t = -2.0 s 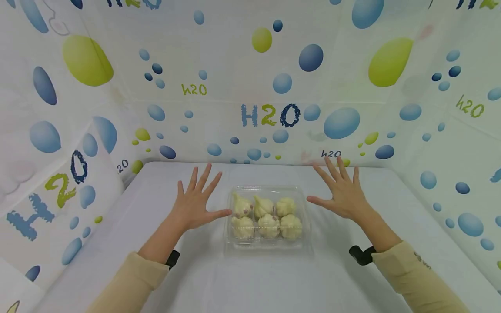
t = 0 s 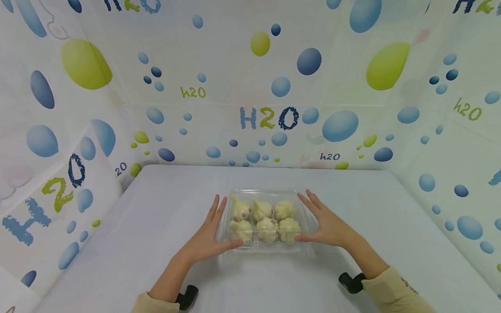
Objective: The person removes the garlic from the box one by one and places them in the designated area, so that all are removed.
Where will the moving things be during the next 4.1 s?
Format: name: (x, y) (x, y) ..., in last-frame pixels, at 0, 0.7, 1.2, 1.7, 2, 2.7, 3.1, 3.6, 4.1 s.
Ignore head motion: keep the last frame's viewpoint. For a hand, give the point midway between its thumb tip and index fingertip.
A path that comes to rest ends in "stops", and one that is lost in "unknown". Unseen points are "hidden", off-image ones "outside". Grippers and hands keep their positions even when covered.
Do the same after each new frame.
right hand: (291, 215) (287, 221) (286, 225) (286, 223) (285, 223) (285, 222) (286, 221) stops

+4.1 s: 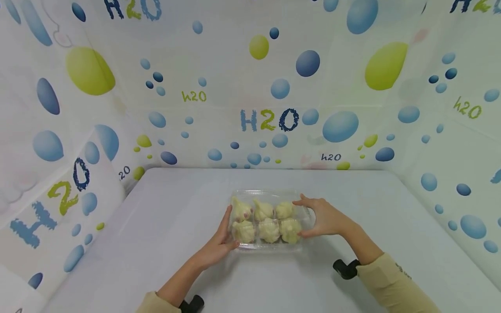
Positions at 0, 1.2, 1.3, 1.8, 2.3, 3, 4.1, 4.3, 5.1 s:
clear plastic clamshell box: (268, 219) (268, 216) (268, 216) (268, 216) (268, 214) (268, 205) (269, 197) (268, 198) (268, 205)
right hand: (288, 218) (290, 213) (290, 213) (291, 211) (292, 200) (294, 176) (293, 170) (290, 171) (290, 177)

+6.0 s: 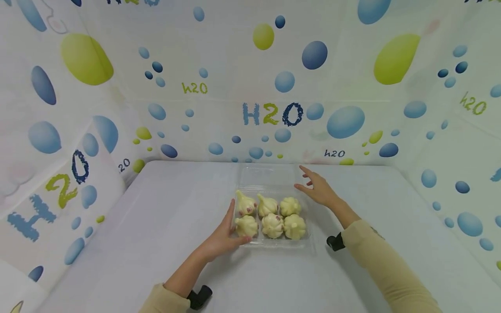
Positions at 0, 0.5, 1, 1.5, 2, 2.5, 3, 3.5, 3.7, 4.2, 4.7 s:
garlic bulb: (246, 205) (246, 205) (246, 205) (246, 205) (246, 205) (246, 205) (246, 205) (246, 205) (246, 205) (251, 198) (253, 196)
right hand: (291, 176) (289, 178) (281, 181) (273, 187) (265, 190) (254, 191) (242, 191) (237, 192) (238, 194) stops

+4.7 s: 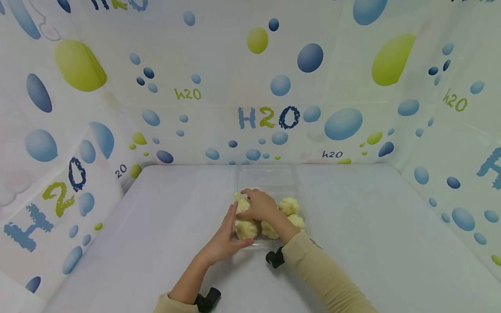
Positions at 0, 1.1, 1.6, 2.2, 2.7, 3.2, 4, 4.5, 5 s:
garlic bulb: (243, 205) (244, 203) (246, 198) (252, 195) (260, 192) (271, 189) (292, 187) (307, 185) (316, 185)
right hand: (233, 204) (233, 202) (233, 197) (240, 194) (248, 191) (260, 187) (282, 185) (298, 183) (307, 184)

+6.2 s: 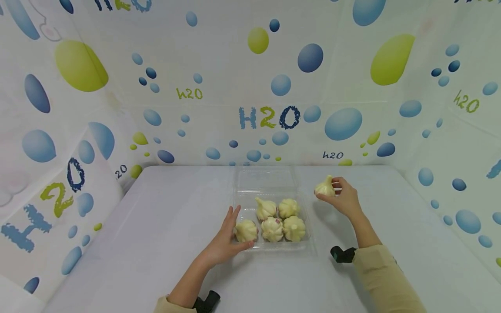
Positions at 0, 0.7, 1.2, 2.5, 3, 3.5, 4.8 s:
garlic bulb: (326, 190) (324, 196) (324, 197) (330, 206) stops
right hand: (318, 188) (318, 194) (317, 196) (323, 189) (326, 186) (324, 181) (290, 186)

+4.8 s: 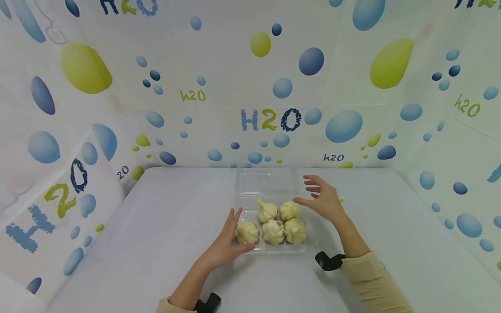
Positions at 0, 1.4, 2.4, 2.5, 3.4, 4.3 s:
right hand: (292, 188) (268, 193) (257, 198) (257, 199) (251, 207) (250, 209)

